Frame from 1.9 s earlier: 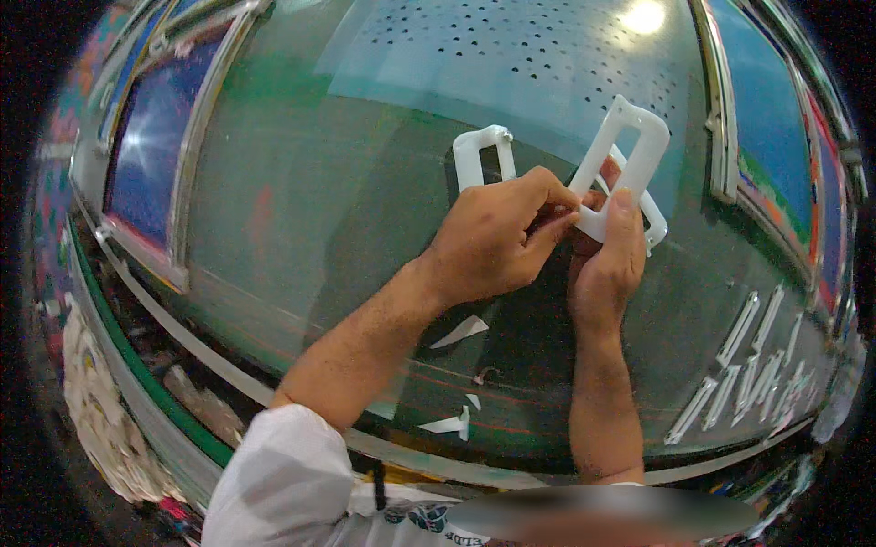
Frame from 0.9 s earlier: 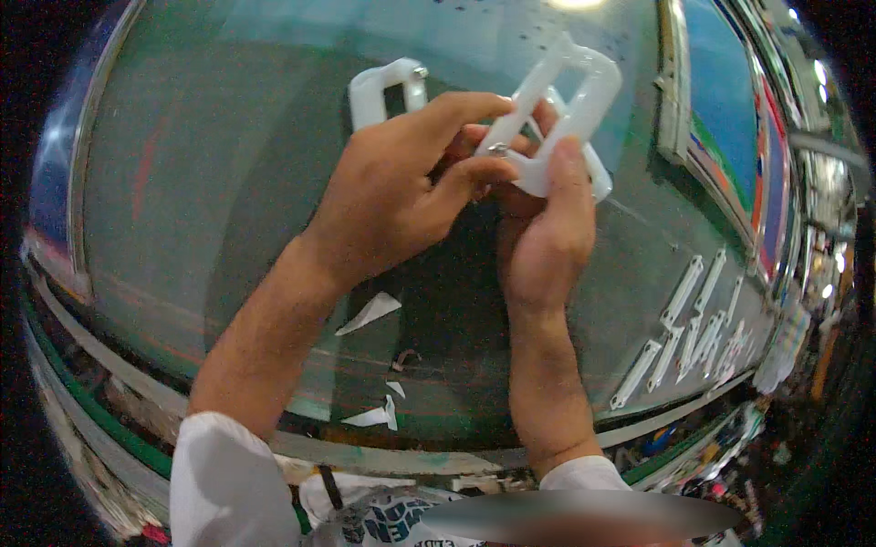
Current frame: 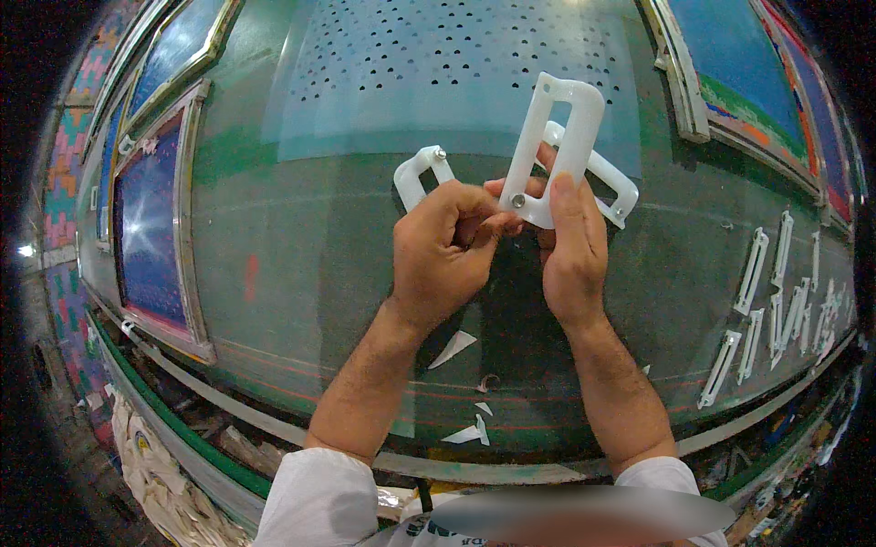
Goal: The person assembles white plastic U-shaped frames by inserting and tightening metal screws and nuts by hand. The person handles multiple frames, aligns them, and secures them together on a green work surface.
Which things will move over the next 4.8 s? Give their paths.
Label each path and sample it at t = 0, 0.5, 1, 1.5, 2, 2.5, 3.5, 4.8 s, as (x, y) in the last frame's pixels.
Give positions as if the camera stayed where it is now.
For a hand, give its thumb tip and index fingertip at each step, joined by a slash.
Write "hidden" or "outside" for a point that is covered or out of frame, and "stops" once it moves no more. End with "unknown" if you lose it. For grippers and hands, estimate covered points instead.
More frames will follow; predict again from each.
white plastic handle frame: (553, 150) (542, 151) (536, 154) (531, 154) (520, 155) (519, 154) (547, 144) (563, 143)
metal screw: (519, 200) hidden hidden hidden (495, 217) (492, 217) (503, 193) (511, 187)
left hand: (505, 217)/(502, 176) (491, 223)/(511, 191) (516, 227)/(511, 199) (518, 235)/(500, 203) (512, 234)/(488, 209) (499, 232)/(488, 213) (481, 211)/(492, 191) (455, 166)/(439, 156)
right hand: (567, 177)/(528, 151) (557, 181)/(523, 154) (553, 181)/(520, 157) (546, 182)/(515, 157) (539, 179)/(509, 154) (538, 182)/(506, 158) (573, 171)/(532, 134) (577, 177)/(543, 135)

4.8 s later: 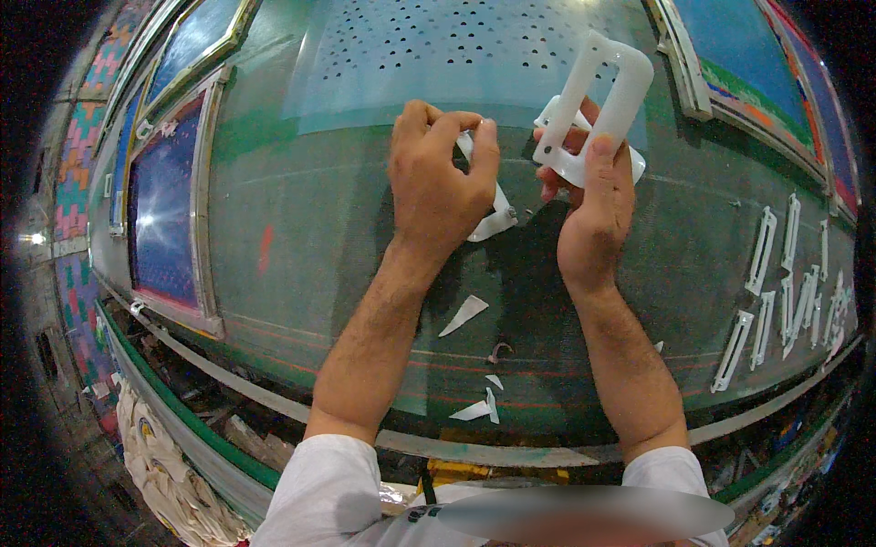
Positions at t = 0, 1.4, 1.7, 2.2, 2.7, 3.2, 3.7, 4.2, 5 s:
small metal screws and nuts: hidden (455, 139) (481, 165) (469, 141) (473, 158) (463, 159) (468, 157) hidden hidden
metal screw: (547, 149) (551, 144) (537, 151) (524, 161) (525, 157) (525, 156) (526, 159) (521, 156) (519, 155)
left hand: (492, 132)/(476, 124) (432, 118)/(441, 94) (473, 136)/(486, 108) (442, 116)/(482, 119) (506, 143)/(529, 137) (505, 148)/(507, 133) (510, 151)/(516, 145) (504, 156)/(514, 128) (478, 145)/(488, 106)
right hand: (609, 137)/(574, 105) (579, 138)/(580, 109) (546, 151)/(577, 113) (535, 163)/(578, 112) (534, 162)/(579, 107) (533, 163)/(575, 109) stops

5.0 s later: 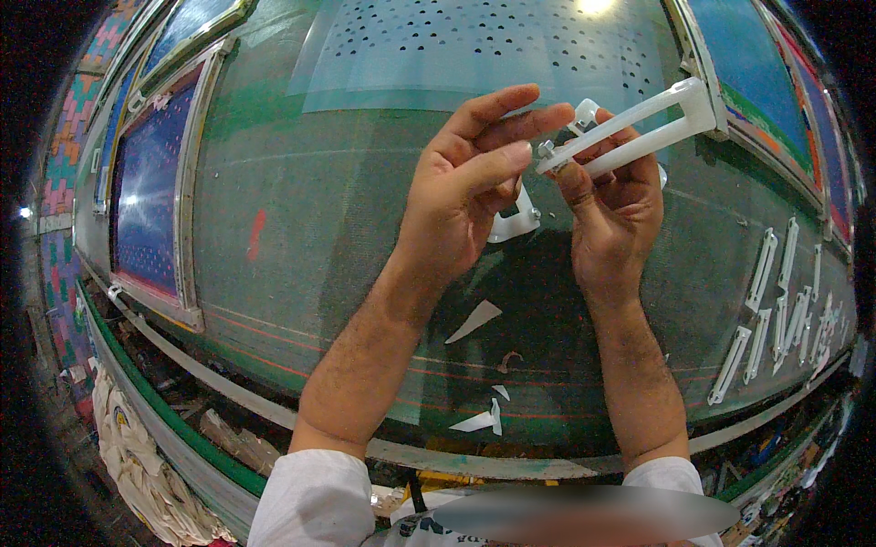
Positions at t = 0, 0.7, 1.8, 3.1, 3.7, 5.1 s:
white plastic handle frame: (631, 129) (629, 125) (587, 145) (553, 153) (557, 182) (551, 183)
small metal screws and nuts: hidden (483, 150) (488, 141) hidden (475, 170) hidden
metal screw: (550, 155) (555, 154) (550, 207) hidden (506, 240) (537, 258)
metal screw: hidden hidden hidden (521, 110) (554, 123) (536, 122)
left hand: (521, 137)/(527, 98) (512, 126)/(518, 92) (466, 108)/(488, 81) (509, 123)/(500, 114) (467, 100)/(497, 102) (521, 131)/(513, 124)
right hand: (559, 167)/(600, 120) (565, 165)/(596, 116) (601, 158)/(577, 137) (539, 171)/(548, 151) (528, 190)/(590, 123) (526, 223)/(546, 128)

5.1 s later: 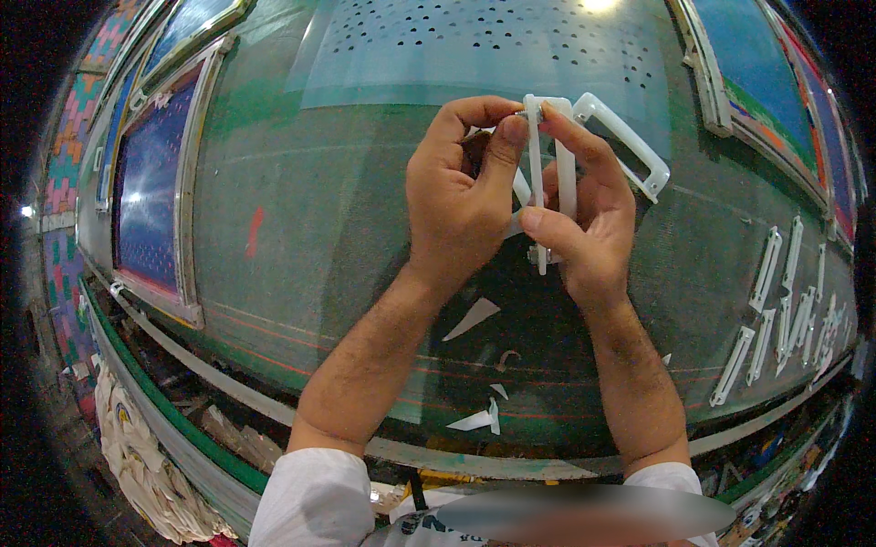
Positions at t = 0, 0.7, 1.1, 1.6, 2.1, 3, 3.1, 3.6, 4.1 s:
white plastic handle frame: (550, 178) (548, 176) (558, 164) (557, 157) (548, 160) stops
metal screw: (535, 254) (547, 248) (554, 244) (548, 226) hidden hidden hidden hidden hidden
metal screw: (534, 115) (540, 102) (544, 95) (540, 93) (524, 105) stops
left hand: (519, 124)/(511, 118) (512, 128)/(506, 119) (467, 95)/(481, 85) (469, 92)/(487, 88) (505, 116)/(510, 98) (507, 124)/(502, 93) (507, 120)/(503, 97) (502, 109)/(504, 107) (503, 106)/(507, 106)
right hand: (524, 218)/(545, 122) (531, 236)/(547, 126) (555, 225)/(568, 98) (549, 213)/(561, 102) (542, 220)/(546, 107) (539, 224)/(546, 109) stops

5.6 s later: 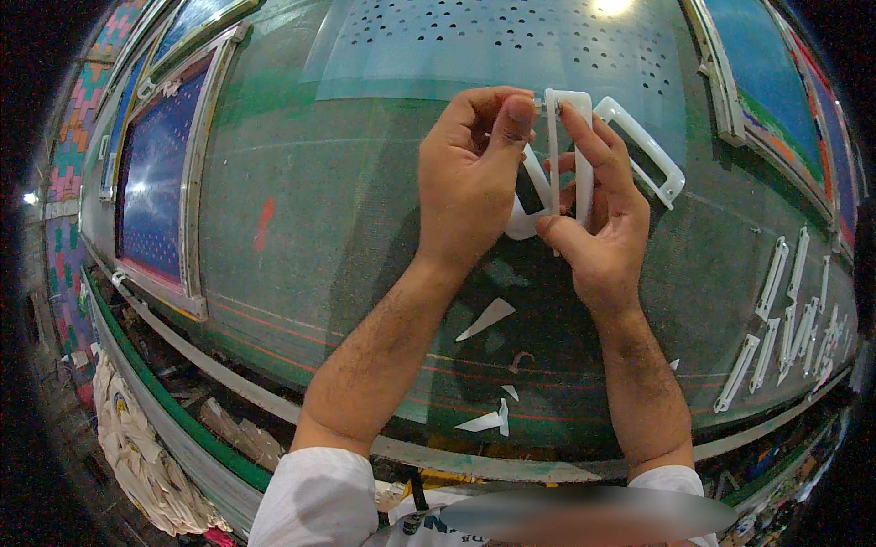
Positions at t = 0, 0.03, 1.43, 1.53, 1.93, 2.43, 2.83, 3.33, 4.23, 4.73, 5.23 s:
white plastic handle frame: (568, 163) (568, 163) (563, 158) (576, 155) (654, 157) (632, 149) (606, 150) (602, 149) (567, 153) (550, 156) (578, 145)
white plastic handle frame: (527, 189) (527, 189) (527, 189) (527, 189) (519, 165) (507, 168) (499, 166) (505, 156) (513, 153) (510, 157) (486, 139)
metal screw: hidden hidden hidden hidden (630, 215) (620, 214) (608, 219) (601, 215) (585, 225) (552, 226) (590, 211)
metal screw: (541, 105) (540, 105) (540, 93) (563, 83) (681, 97) (650, 86) (619, 81) (605, 82) (552, 87) (539, 89) (562, 77)
left hand: (530, 136)/(510, 83) (530, 130)/(509, 78) (520, 106)/(515, 88) (495, 105)/(492, 83) (474, 138)/(485, 81) (476, 143)/(493, 84) (471, 130)/(484, 81) (491, 119)/(507, 79) (516, 106)/(518, 88) (511, 101)/(512, 81) (467, 100)/(476, 64)
right hand: (553, 220)/(568, 109) (553, 220)/(568, 110) (555, 216)/(573, 97) (568, 213)/(589, 93) (654, 182)/(673, 100) (642, 169)/(644, 100) (622, 170)/(614, 97) (620, 151)/(609, 99) (586, 162)/(558, 114) (557, 167)/(553, 109) (609, 148)/(584, 106)

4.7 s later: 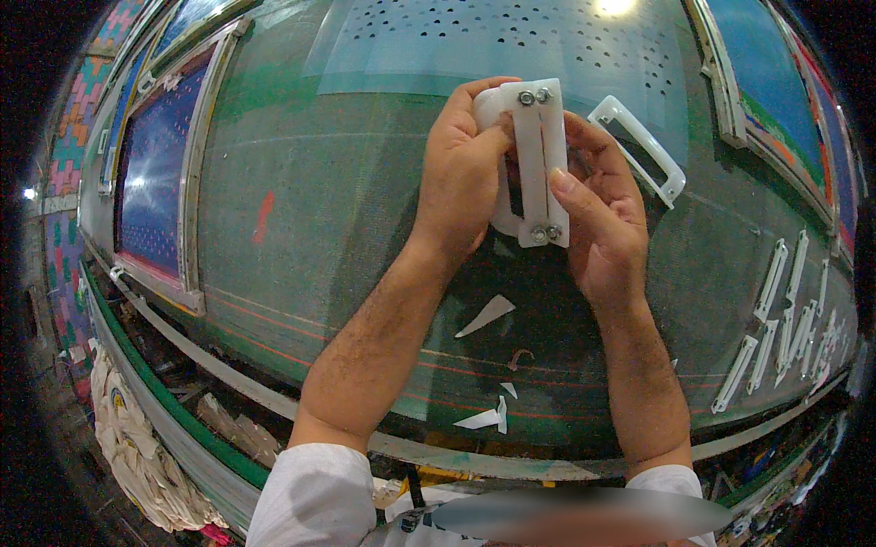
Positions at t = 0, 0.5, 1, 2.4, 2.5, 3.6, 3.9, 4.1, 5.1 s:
white plastic handle frame: (553, 161) (581, 151) (568, 136) (590, 169) (590, 169) (597, 153) (594, 154) (590, 151) (581, 154)
white plastic handle frame: (515, 163) (493, 145) (472, 108) (529, 159) (529, 158) (531, 134) (527, 133) (523, 131) (514, 131)
metal screw: (554, 232) (592, 218) (598, 198) (551, 241) (552, 241) (545, 203) (543, 201) hidden hidden
metal screw: (543, 94) (567, 82) (524, 78) (599, 99) (599, 98) (578, 90) (573, 93) (570, 90) (556, 91)
left hand: (515, 106)/(515, 85) (471, 105)/(480, 67) (454, 85)/(464, 76) (546, 128)/(543, 99) (547, 133)/(543, 100) (557, 141)/(555, 110) (553, 139)/(555, 113) (550, 137)/(553, 110) (542, 132)/(526, 98)
right hand: (560, 173)/(557, 114) (612, 155)/(588, 112) (640, 192)/(575, 108) (626, 144)/(581, 158) (627, 146)/(582, 160) (630, 137)/(596, 113) (622, 138)/(591, 115) (619, 139)/(589, 114) (607, 142)/(581, 106)

